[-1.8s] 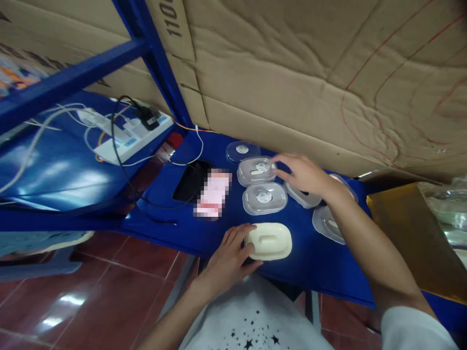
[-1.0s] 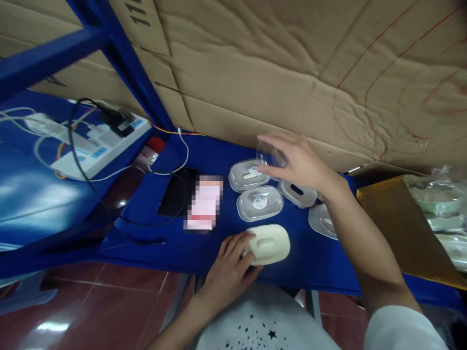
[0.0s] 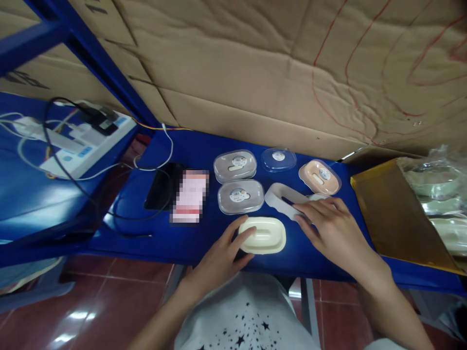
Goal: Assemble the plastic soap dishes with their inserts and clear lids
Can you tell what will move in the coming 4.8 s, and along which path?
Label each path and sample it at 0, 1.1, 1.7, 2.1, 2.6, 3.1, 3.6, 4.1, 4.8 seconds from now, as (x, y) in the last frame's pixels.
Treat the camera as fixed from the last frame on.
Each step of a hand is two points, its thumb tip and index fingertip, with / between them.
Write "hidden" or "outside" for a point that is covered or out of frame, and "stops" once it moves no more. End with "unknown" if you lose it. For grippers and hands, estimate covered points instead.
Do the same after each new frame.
cream soap dish base: (263, 235) (267, 255) (267, 253) hidden hidden hidden hidden hidden hidden
grey slotted insert: (287, 201) (266, 239) (266, 237) (266, 242) (262, 247) (265, 247) (265, 243) (267, 249) (270, 247)
clear lid with sticker: (279, 157) (279, 157) (282, 179) (265, 237) (261, 242) (263, 244) (265, 240) (267, 238) (287, 218)
left hand: (247, 251)/(255, 229) (251, 257)/(260, 233) (252, 255)/(256, 226) (254, 258)/(254, 222) (253, 264)/(256, 226) (255, 263)/(259, 227) (252, 257)/(257, 227) (253, 257)/(258, 230) (252, 252)/(257, 228)
right hand: (300, 216)/(292, 210) (291, 211)/(277, 194) (283, 195)/(279, 169) (265, 263)/(263, 230) (263, 262)/(258, 235) (263, 271)/(263, 238) (274, 261)/(280, 229) (284, 257)/(279, 235) (291, 243)/(297, 230)

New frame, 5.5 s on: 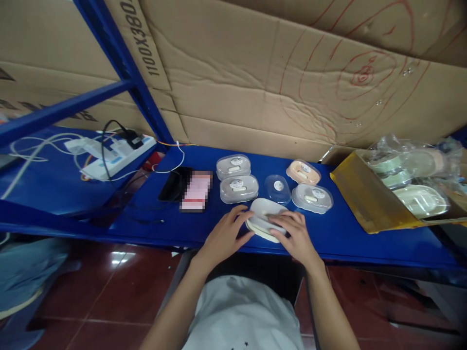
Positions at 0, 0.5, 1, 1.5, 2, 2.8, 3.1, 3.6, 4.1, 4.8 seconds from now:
cream soap dish base: (263, 231) (265, 221) stops
grey slotted insert: (269, 214) (275, 182) (285, 184) stops
grey slotted insert: (239, 190) (239, 190) (243, 191) (256, 184) (255, 177) (278, 167) stops
clear lid with sticker: (238, 186) (238, 186) (243, 184) (257, 162) stops
clear lid with sticker: (234, 163) (234, 163) (234, 163) (234, 163) (234, 163) (234, 159) (228, 154) stops
grey slotted insert: (312, 198) (312, 198) (312, 198) (312, 198) (312, 198) (312, 198) (312, 198) (320, 202) (318, 205) (322, 188)
clear lid with sticker: (314, 194) (314, 194) (314, 194) (314, 194) (314, 194) (314, 194) (314, 194) (324, 196) hidden hidden
left hand: (251, 232)/(254, 215) (249, 230)/(253, 221) (239, 211)/(240, 196) (255, 188)/(254, 187) (250, 183)/(251, 170) (239, 170)/(236, 164) (241, 177)/(239, 174) (235, 172)/(242, 167) (259, 200)/(262, 192) (256, 194)/(261, 192)
right hand: (271, 232)/(267, 219) (275, 196)/(274, 186) (252, 189)/(246, 176) (266, 178)/(263, 171) (259, 185)/(255, 176) (274, 173)/(269, 168) (266, 178)/(262, 174) (322, 207)/(324, 189) (284, 166)/(285, 155) (324, 199)/(319, 192)

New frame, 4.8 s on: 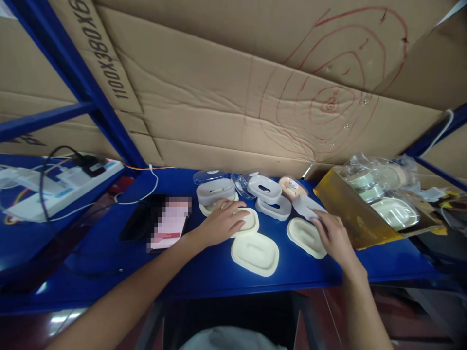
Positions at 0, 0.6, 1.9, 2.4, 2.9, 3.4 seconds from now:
grey slotted insert: (309, 208) (249, 173) stops
peach slotted insert: (293, 188) (292, 187) (295, 193) (295, 193) (309, 178) (295, 181)
left hand: (242, 219)/(248, 216) (241, 218)/(249, 213) (239, 218)/(242, 218) (238, 217)/(243, 218) (238, 211)/(244, 194) (238, 213)/(242, 199)
right hand: (312, 220)/(307, 211) (288, 193)/(289, 181) (293, 200)/(287, 194) (296, 200)/(290, 192) (303, 185)/(302, 178) (294, 189)/(285, 182)

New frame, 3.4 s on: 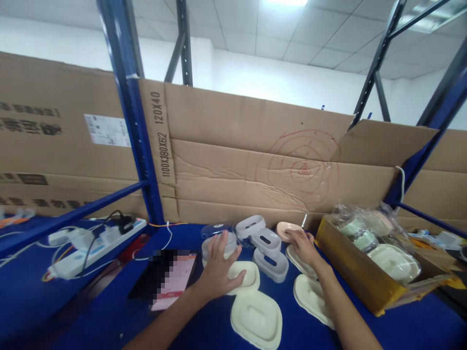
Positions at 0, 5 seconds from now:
left hand: (239, 267)/(241, 248) (295, 212)/(294, 213)
right hand: (294, 240)/(284, 233) (305, 190)/(278, 188)

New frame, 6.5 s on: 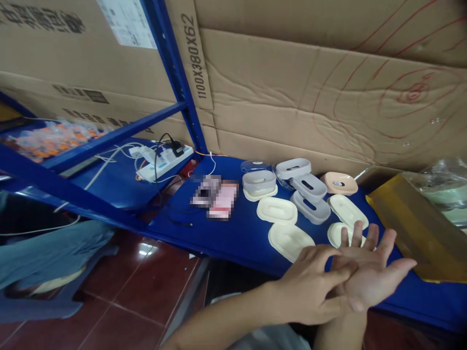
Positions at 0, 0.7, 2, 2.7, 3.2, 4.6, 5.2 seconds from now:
cream soap dish base: (290, 242) (288, 238) (282, 237) (282, 233) (287, 247) (281, 251) (280, 249)
grey slotted insert: (310, 206) (310, 206) (310, 206) (313, 222) (287, 233) (281, 239) (279, 242)
clear lid with sticker: hidden hidden (282, 179) (282, 179) (282, 179) (297, 226) (279, 238)
left hand: (366, 319)/(357, 268) (276, 263)/(281, 242) (247, 243)/(242, 263) (272, 249)/(275, 224) (270, 251)/(271, 222) (273, 256)/(270, 216) (274, 259)/(275, 224)
right hand: (394, 264)/(395, 226) (293, 253)/(289, 234) (381, 282)/(367, 298) (322, 245)/(317, 232) (304, 260)/(292, 248) (322, 224)/(311, 217) (287, 261)/(280, 235)

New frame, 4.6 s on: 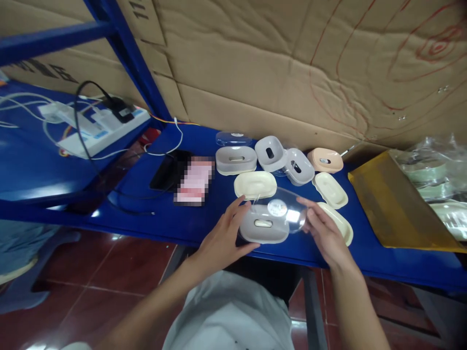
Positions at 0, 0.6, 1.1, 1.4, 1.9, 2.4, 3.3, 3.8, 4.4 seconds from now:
cream soap dish base: (263, 239) (262, 237) (265, 235) (301, 206) hidden hidden (310, 200) stops
grey slotted insert: (263, 225) (262, 227) (266, 224) (301, 198) (312, 193) stops
clear lid with sticker: hidden hidden hidden hidden (291, 155) (287, 156) (275, 157) (275, 157) (260, 205)
cream soap dish base: (255, 185) (255, 185) (255, 185) (255, 185) (246, 209) (253, 218) (249, 230) (250, 235) (252, 235)
clear lid with sticker: (281, 209) (261, 223) (267, 220) (301, 193) (313, 188) stops
grey slotted insert: (270, 153) (270, 153) (270, 153) (270, 153) (270, 153) (268, 147) (250, 215) (249, 219) (252, 221)
left hand: (255, 241)/(252, 201) (256, 244)/(257, 209) (256, 245)/(257, 210) (247, 214)/(250, 199) (233, 222)/(232, 217) (238, 229)/(237, 225) (239, 231)/(241, 220) (242, 234)/(248, 219) (239, 233)/(238, 200)
right hand: (309, 208)/(297, 199) (269, 246)/(263, 222) (276, 243)/(273, 221) (309, 214)/(308, 196) (277, 171)/(289, 148) (271, 168)/(267, 150) (263, 235)/(255, 227) (267, 222)/(255, 209) (283, 215)/(275, 210)

